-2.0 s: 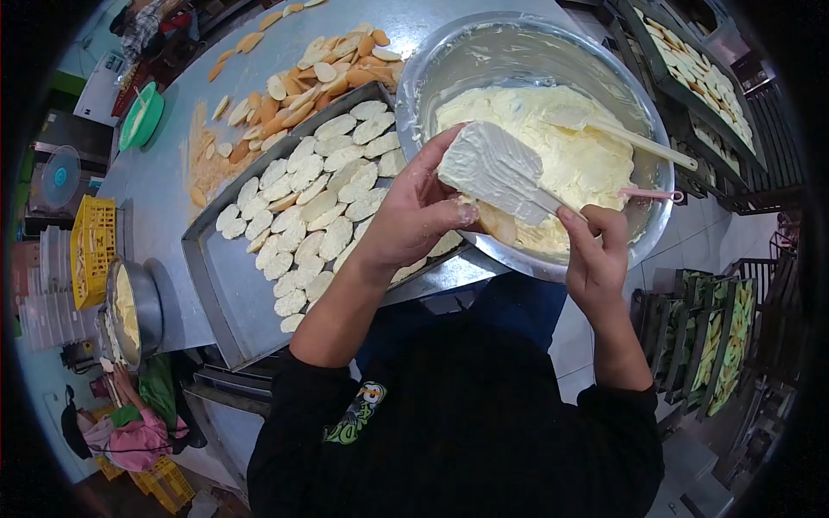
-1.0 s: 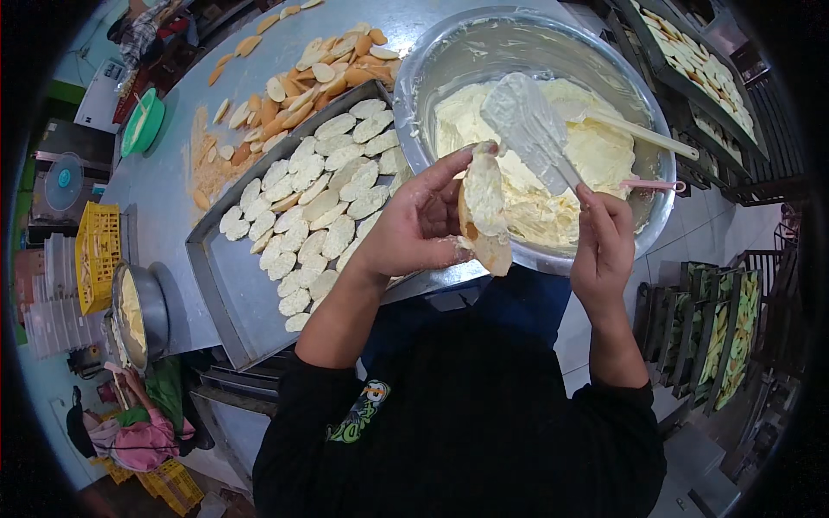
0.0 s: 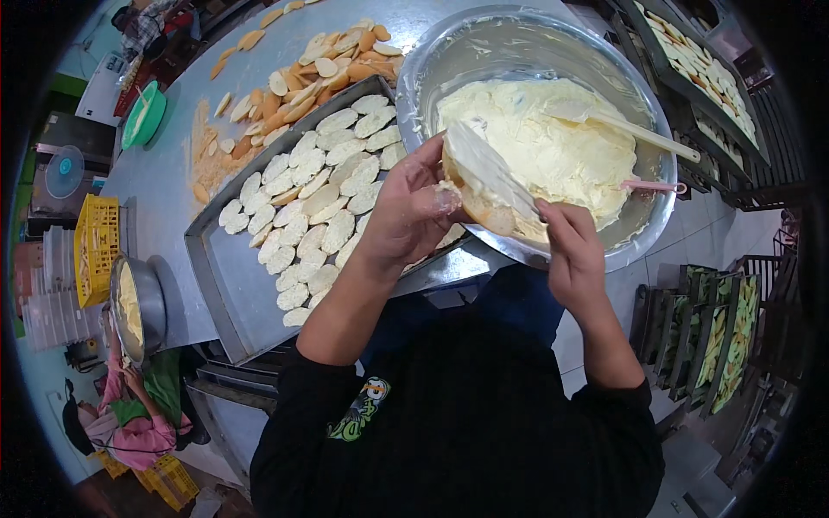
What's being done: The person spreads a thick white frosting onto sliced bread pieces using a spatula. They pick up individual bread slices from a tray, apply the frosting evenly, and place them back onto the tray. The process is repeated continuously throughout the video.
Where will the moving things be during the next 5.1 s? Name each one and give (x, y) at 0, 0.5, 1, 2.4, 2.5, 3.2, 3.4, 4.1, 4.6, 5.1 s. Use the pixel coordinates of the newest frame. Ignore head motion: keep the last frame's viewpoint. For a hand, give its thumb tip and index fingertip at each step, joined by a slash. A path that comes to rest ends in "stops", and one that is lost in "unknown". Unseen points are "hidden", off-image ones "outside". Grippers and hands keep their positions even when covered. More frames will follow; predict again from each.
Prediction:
translucent plastic spatula: (505, 183) (515, 185) (519, 208) (499, 181) (496, 184) (520, 194) (515, 203) (506, 209) (505, 209) (515, 200)
oval bread slice: (475, 192) (480, 197) (481, 182) (448, 191) (449, 193) (424, 187) (409, 180) (417, 196) (437, 208) (430, 206)
left hand: (451, 201)/(473, 136) (458, 190)/(482, 161) (448, 167)/(477, 159) (447, 235)/(411, 144) (447, 236)/(415, 143) (433, 235)/(387, 140) (426, 230)/(363, 138) (429, 260)/(376, 151) (438, 276)/(416, 159) (429, 268)/(390, 154)
right hand: (554, 232)/(538, 206) (567, 229)/(552, 207) (577, 253)/(559, 231) (581, 234)/(561, 207) (580, 234)/(559, 207) (608, 240)/(585, 210) (605, 240)/(576, 214) (578, 255)/(558, 230) (571, 257)/(549, 233) (578, 255)/(561, 230)

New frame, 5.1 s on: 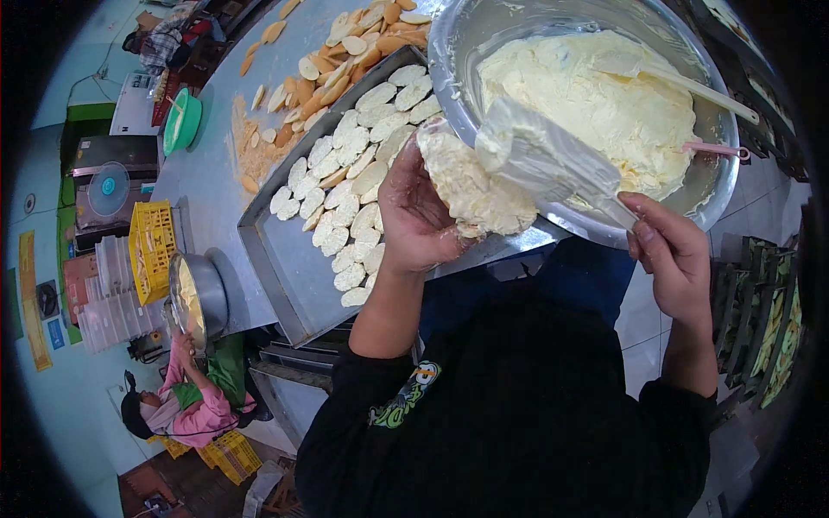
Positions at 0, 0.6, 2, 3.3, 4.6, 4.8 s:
translucent plastic spatula: (570, 168) (570, 173) (570, 196) (578, 183) (554, 145) (540, 154)
oval bread slice: (473, 181) (458, 168) (479, 177) (490, 172) (471, 212) (465, 194)
left hand: (477, 249)/(422, 128) (469, 223)/(404, 119) (481, 221)/(438, 118) (491, 207)/(457, 117) (411, 230)/(467, 145) (408, 213)/(463, 141)
right hand: (641, 232)/(621, 202) (642, 233)/(623, 204) (650, 235)/(628, 209) (661, 228)/(644, 204) (629, 197)/(623, 167) (619, 203)/(609, 176)

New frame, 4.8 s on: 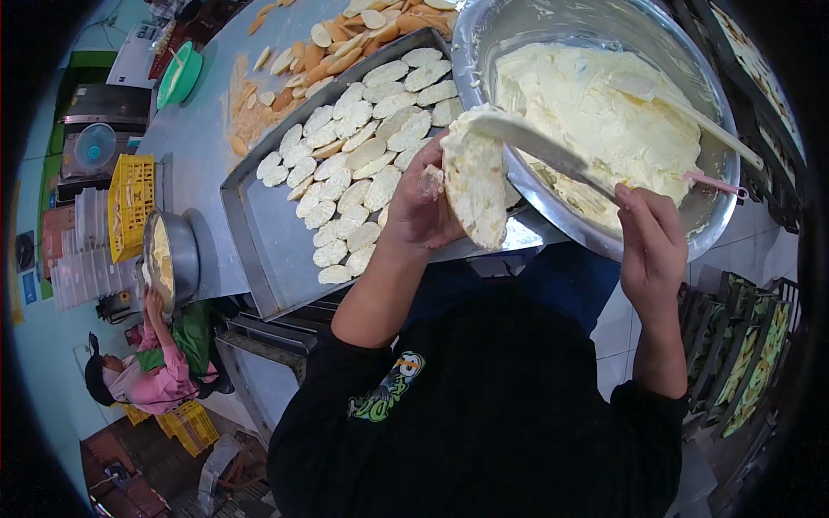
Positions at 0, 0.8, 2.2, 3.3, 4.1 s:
translucent plastic spatula: (554, 155) (551, 148) (570, 215) (557, 193) (575, 181)
oval bread slice: (477, 181) (491, 193) (476, 174) (493, 190) (491, 191)
left hand: (417, 191)/(480, 128) (436, 192)/(500, 136) (411, 166)/(489, 128) (455, 201)/(500, 126) (442, 212)/(492, 132)
right hand: (623, 217)/(620, 189) (619, 202)/(610, 177) (626, 245)/(625, 228) (631, 239)/(624, 216) (639, 236)/(639, 212)

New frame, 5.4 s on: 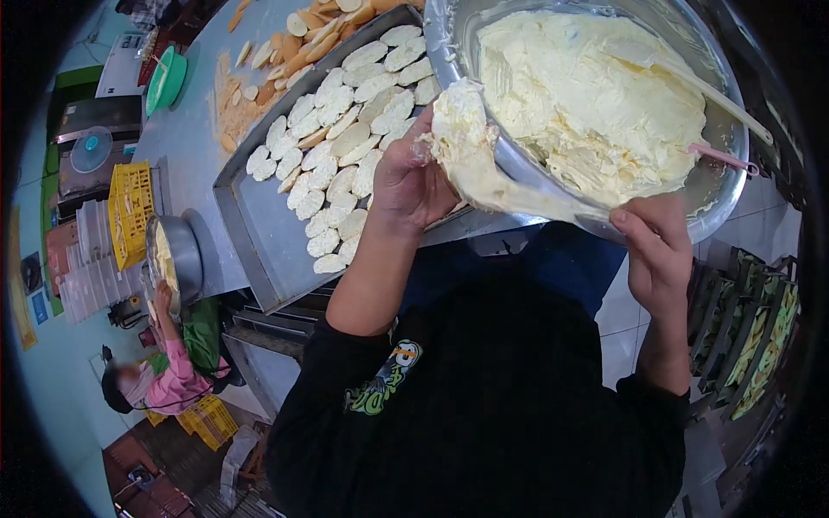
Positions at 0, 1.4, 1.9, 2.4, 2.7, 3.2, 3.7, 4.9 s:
translucent plastic spatula: (547, 205) (715, 124) (669, 86) (678, 96) (682, 106) (709, 151) (663, 134) (579, 138)
oval bread slice: (464, 142) (274, 180) (264, 183) stops
oval bread slice: hidden hidden hidden hidden hidden (257, 75) (303, 76) (517, 104)
left hand: (414, 150)/(464, 90) (282, 192)/(259, 187) (245, 173)/(235, 166) (277, 89)/(271, 77) (281, 89)/(277, 73) (256, 85)/(243, 72) (270, 81)/(304, 56) (472, 82)/(535, 68)
right hand: (634, 229)/(624, 207) (719, 199)/(725, 170) (700, 170)/(707, 137) (706, 177)/(716, 146) (705, 181)/(717, 154) (706, 185)/(719, 155) (696, 200)/(692, 174) (650, 213)/(636, 173)

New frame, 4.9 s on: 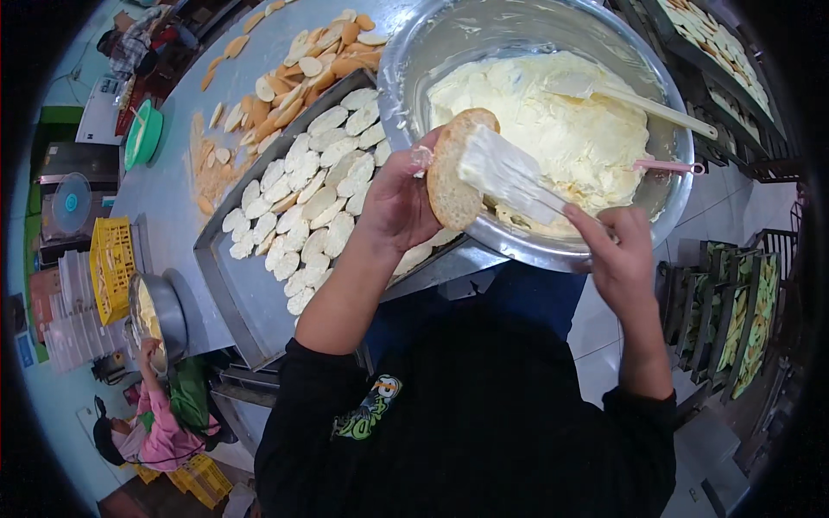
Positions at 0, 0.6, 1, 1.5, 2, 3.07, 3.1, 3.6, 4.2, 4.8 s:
translucent plastic spatula: (521, 185) (586, 117) (566, 148) (553, 139) (539, 172) (550, 184) (560, 171) (562, 158) (582, 149) (537, 166)
oval bread slice: (460, 168) (386, 183) (393, 200) (462, 172) (441, 171) (482, 140) (482, 140) (475, 128) (463, 133) (497, 134)
left hand: (419, 156)/(475, 130) (341, 186)/(392, 156) (357, 205)/(393, 163) (417, 163)/(464, 147) (403, 178)/(442, 129) (454, 134)/(477, 125) (453, 134)/(477, 122) (459, 151)/(436, 94) (461, 168)/(414, 105) (503, 175)/(483, 118)
right hand: (595, 239)/(574, 208) (621, 141)/(609, 125) (602, 158)/(592, 151) (601, 199)/(586, 168) (605, 213)/(584, 182) (603, 214)/(582, 185) (608, 216)/(589, 186) (601, 224)/(589, 190) (609, 222)/(597, 191) (565, 228)/(548, 196)

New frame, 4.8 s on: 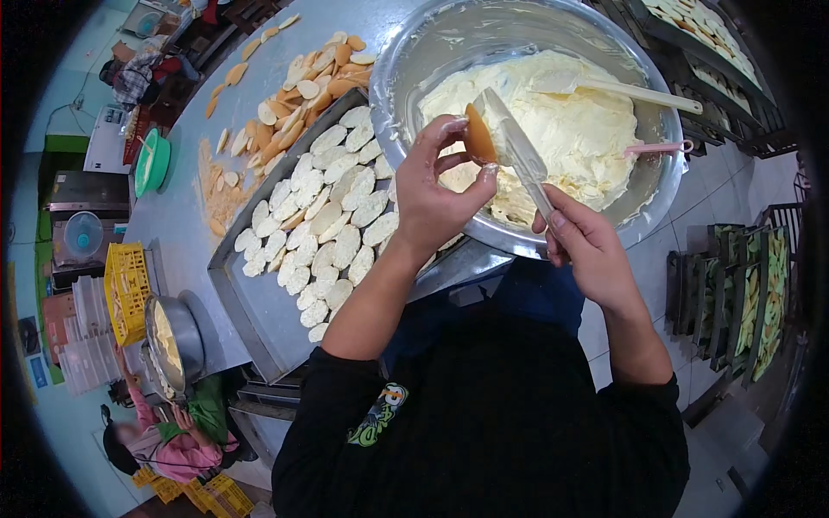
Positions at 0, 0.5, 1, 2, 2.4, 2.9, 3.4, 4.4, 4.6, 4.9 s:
translucent plastic spatula: (523, 162) (537, 167) (573, 153) (514, 144) (502, 145) (503, 138) (514, 133) (536, 147) (500, 150) (411, 151)
oval bread slice: (481, 135) (488, 145) (432, 156) (254, 292) (256, 285) stops
oval bread slice: hidden hidden hidden hidden hidden hidden (228, 196) (232, 158) (279, 160) (370, 186)
left hand: (490, 173)/(464, 121) (479, 175)/(490, 132) (418, 179)/(408, 118) (266, 294)/(249, 293) (271, 291)/(252, 282) (244, 286)/(231, 280) (236, 191)/(226, 182) (222, 167)/(239, 145) (255, 172)/(285, 140) (324, 195)/(368, 152)
right hand: (556, 218)/(537, 190) (560, 215)/(541, 192) (594, 214)/(576, 188) (546, 213)/(532, 178) (533, 216)/(523, 183) (534, 209)/(526, 173) (540, 194)/(534, 173) (559, 212)/(549, 188) (528, 216)/(517, 187) (475, 204)/(446, 175)

